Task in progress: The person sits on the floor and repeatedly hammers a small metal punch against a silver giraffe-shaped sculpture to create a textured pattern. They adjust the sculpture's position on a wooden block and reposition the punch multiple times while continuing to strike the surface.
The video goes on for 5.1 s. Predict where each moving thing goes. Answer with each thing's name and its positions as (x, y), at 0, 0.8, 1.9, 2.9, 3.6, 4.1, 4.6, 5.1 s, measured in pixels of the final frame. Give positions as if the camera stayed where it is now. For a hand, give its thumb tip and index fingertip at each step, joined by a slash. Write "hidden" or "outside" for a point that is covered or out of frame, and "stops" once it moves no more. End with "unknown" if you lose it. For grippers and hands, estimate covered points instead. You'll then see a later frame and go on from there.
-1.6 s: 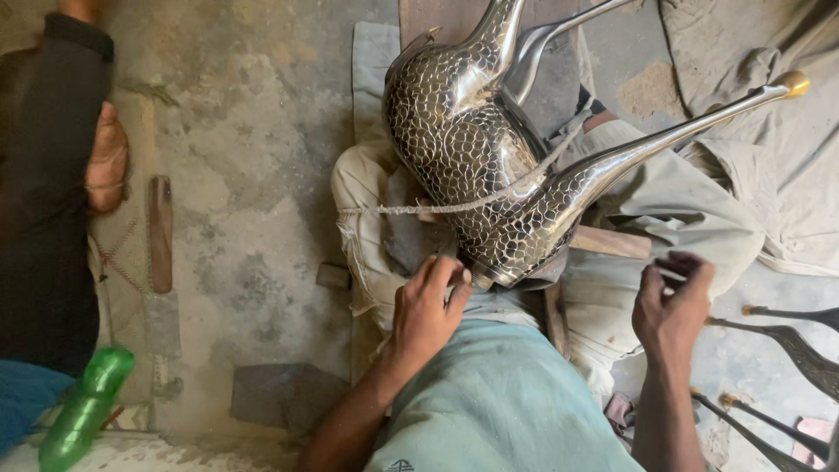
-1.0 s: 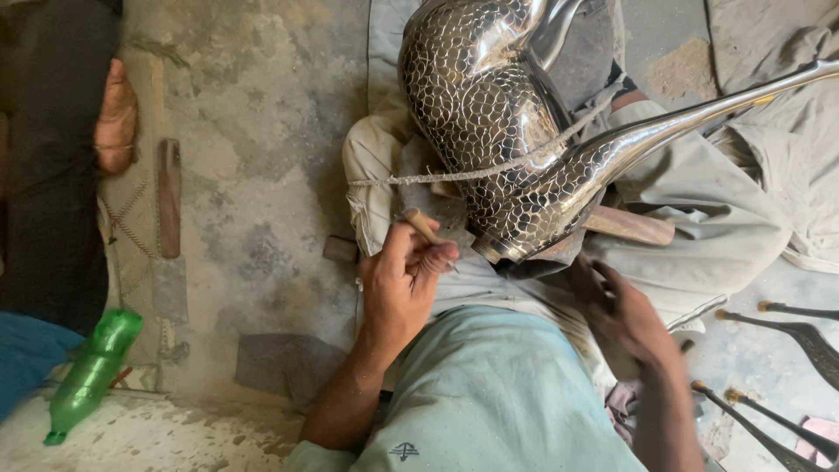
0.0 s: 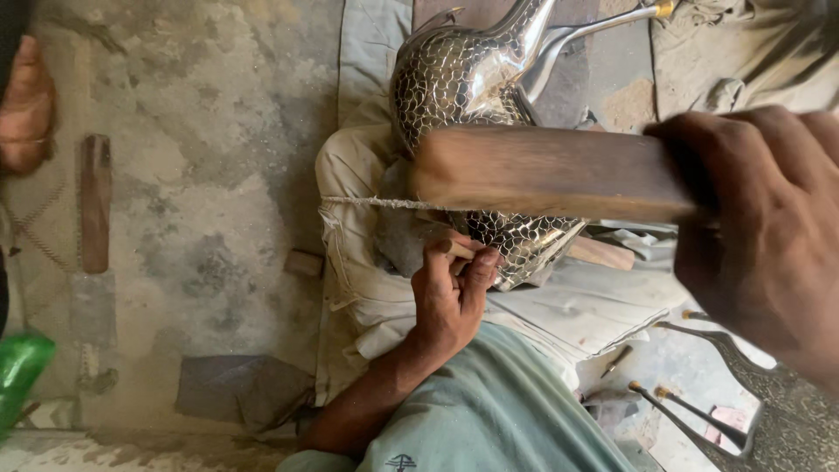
wooden striking bat: (577, 174) (588, 218) (607, 223) (692, 178) (550, 160) (533, 152) (538, 142) (520, 176)
small punch with tan handle: (460, 249) hidden hidden (471, 211) hidden hidden (488, 213) hidden
left hand: (487, 254)/(472, 243) (515, 268)/(501, 257) (514, 266)/(500, 249) (502, 219)/(479, 194) (509, 217)/(500, 205) (511, 222)/(497, 199) (509, 224)/(498, 206) (511, 224)/(503, 207)
right hand: (693, 196)/(679, 123) (700, 209)/(665, 152) (706, 209)/(666, 163) (827, 188)/(791, 140) (684, 149)/(614, 89) (649, 148)/(575, 74) (666, 162)/(595, 104) (622, 181)/(541, 116)

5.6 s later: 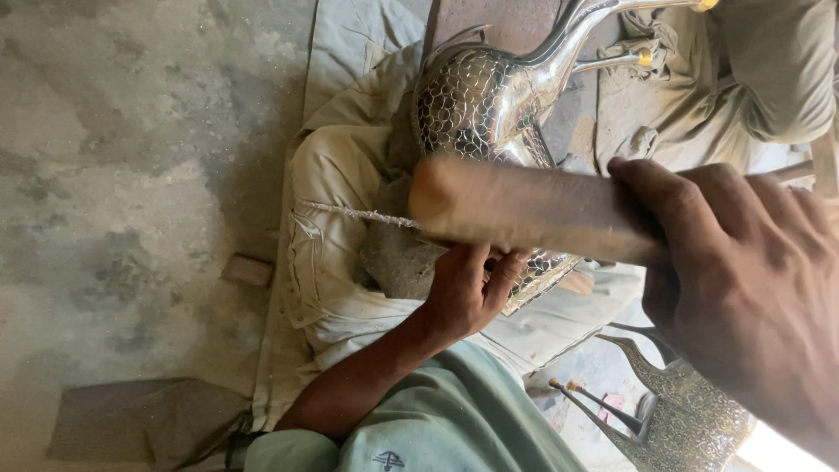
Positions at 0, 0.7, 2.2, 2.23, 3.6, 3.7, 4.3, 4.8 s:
wooden striking bat: (557, 212) (574, 225) (612, 229) (613, 227) (658, 274) (742, 255) (615, 327) (609, 323)
small punch with tan handle: hidden hidden hidden hidden (486, 248) (478, 244) (398, 274) (387, 279)
left hand: (524, 257)/(513, 247) (519, 256)/(509, 240) (518, 262)/(510, 237) (517, 263)/(510, 237) (506, 257)/(495, 239) (503, 255)/(492, 238) (417, 283)/(403, 258) (407, 288)/(392, 267)
right hand: (667, 231)/(621, 180) (666, 242)/(628, 190) (709, 218)/(656, 156) (715, 228)/(661, 164) (694, 301)/(732, 243) (690, 291)/(753, 271) (596, 312)/(615, 308) (594, 312)/(610, 308)

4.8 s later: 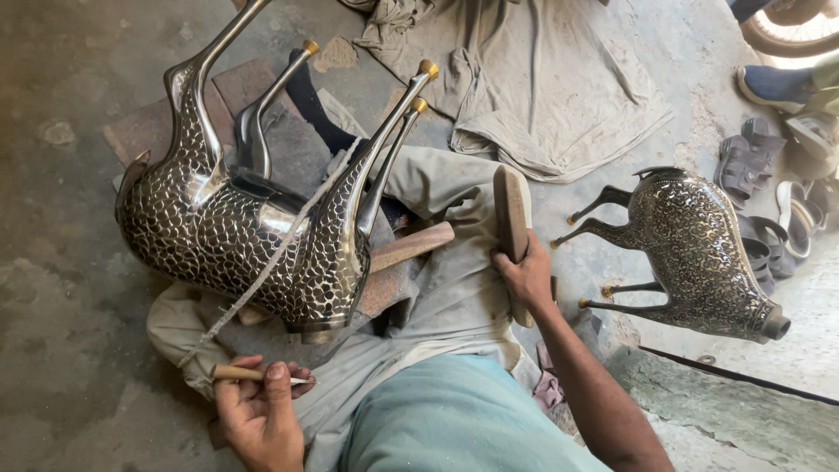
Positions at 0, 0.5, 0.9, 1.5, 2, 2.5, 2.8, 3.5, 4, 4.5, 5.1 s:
wooden striking bat: (514, 239) (516, 227) (515, 228) (515, 229) (546, 205) (498, 150) (419, 138) (379, 156) (372, 168) (369, 177) (384, 176)
small punch with tan handle: (256, 375) (249, 343) (241, 333) (239, 317) (288, 252) (309, 228) (319, 239) hidden hidden hidden hidden
left hand: (279, 368)/(259, 360) (273, 338)/(251, 329) (269, 328)/(244, 317) (265, 310)/(240, 299) (313, 257)/(284, 231) (342, 222)/(327, 219) (343, 235)/(326, 233) (341, 239)/(323, 225) (344, 238)/(336, 233) (336, 243)/(327, 237) (343, 244)/(338, 239)
right hand: (489, 242)/(507, 225) (490, 236)/(510, 212) (489, 234)/(506, 220) (492, 235)/(506, 222) (529, 241)/(551, 222) (503, 181)/(518, 153) (478, 133)/(450, 83) (452, 128)/(408, 85) (453, 134)/(410, 99) (459, 157)/(417, 110) (467, 143)/(424, 110)

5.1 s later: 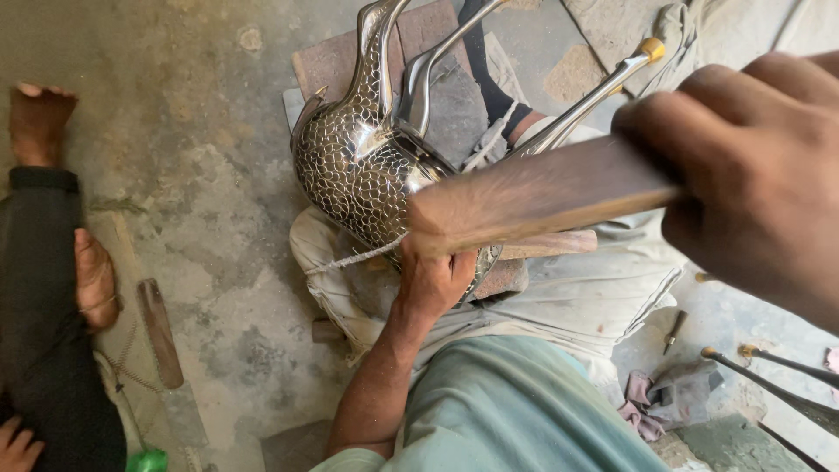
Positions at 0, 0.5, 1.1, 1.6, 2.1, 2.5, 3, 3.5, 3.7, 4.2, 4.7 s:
wooden striking bat: (557, 187) (551, 180) (566, 185) (554, 188) (559, 184) (564, 190) (565, 212) (566, 211) (565, 222) (569, 189) (554, 196)
left hand: (479, 230)/(475, 223) (478, 231)/(469, 214) (484, 230)/(473, 208) (481, 232)/(469, 215) (480, 235)/(469, 213) (477, 238)/(468, 212) (478, 250)/(474, 229) (482, 247)/(474, 231) stops
right hand: (678, 177)/(641, 128) (665, 175)/(624, 112) (675, 172)/(632, 124) (687, 194)/(646, 140) (688, 193)/(646, 135) (680, 199)/(651, 144) (666, 204)/(646, 154) (673, 207)/(650, 155) (663, 205)/(648, 155) (674, 203)/(646, 138) (650, 204)/(638, 149)

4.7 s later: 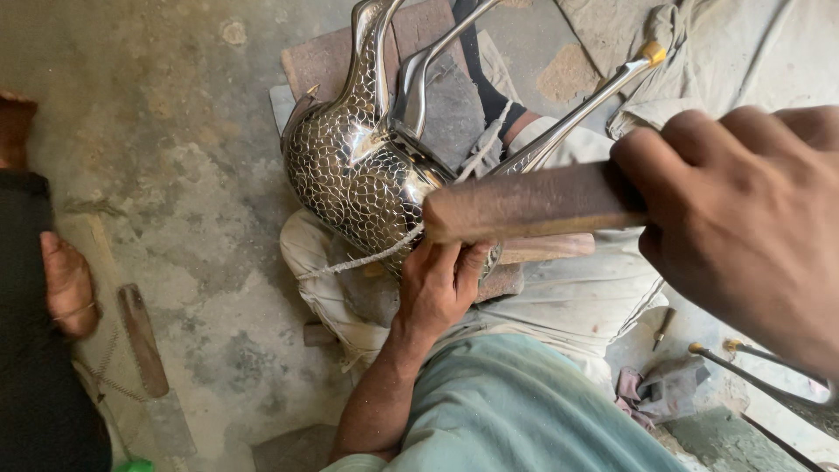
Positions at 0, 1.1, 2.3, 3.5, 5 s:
wooden striking bat: (557, 201) (588, 117) (520, 188) (520, 191) (509, 199)
right hand: (654, 209)/(644, 154) (594, 222)/(627, 147) (630, 185)/(593, 136) (635, 194)/(601, 133) (627, 214)/(596, 153)

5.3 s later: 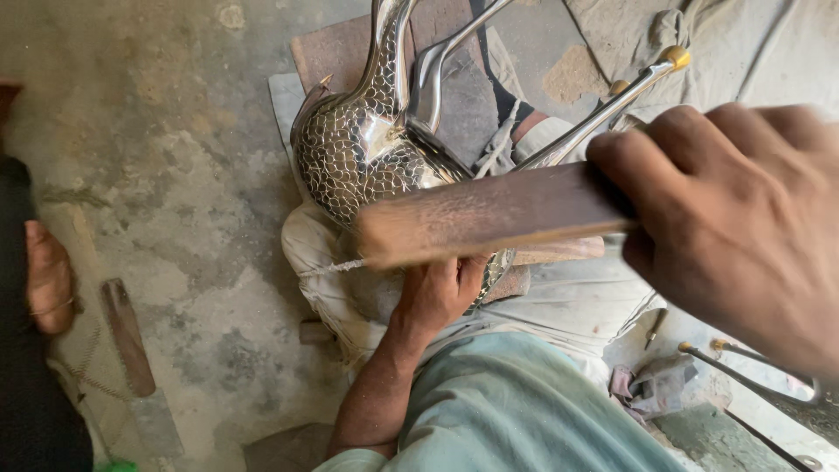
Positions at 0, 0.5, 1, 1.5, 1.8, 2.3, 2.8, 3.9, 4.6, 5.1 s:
wooden striking bat: (511, 212) (512, 177) (702, 192) (664, 247) (666, 253) (663, 250) (677, 179) (544, 176) (550, 180) (546, 192)
small punch with tan handle: hidden hidden (333, 276) (366, 315) (377, 322) (379, 304) (427, 252) (446, 244) stops
left hand: (492, 247)/(481, 232) (495, 238)/(481, 230) (357, 276)/(335, 262) (389, 316)/(372, 299) (403, 326)/(386, 306) (409, 316)/(383, 288) (446, 279)/(429, 241) (457, 276)/(437, 243) (460, 278)/(442, 244) (461, 277)/(444, 248)
right hand: (627, 215)/(610, 151) (626, 212)/(615, 143) (652, 231)/(683, 218) (617, 261)/(631, 250) (614, 267)/(630, 252) (615, 264)/(632, 249) (643, 244)/(679, 212) (624, 177)/(578, 139) (640, 175)/(586, 130) (616, 181)/(567, 143)

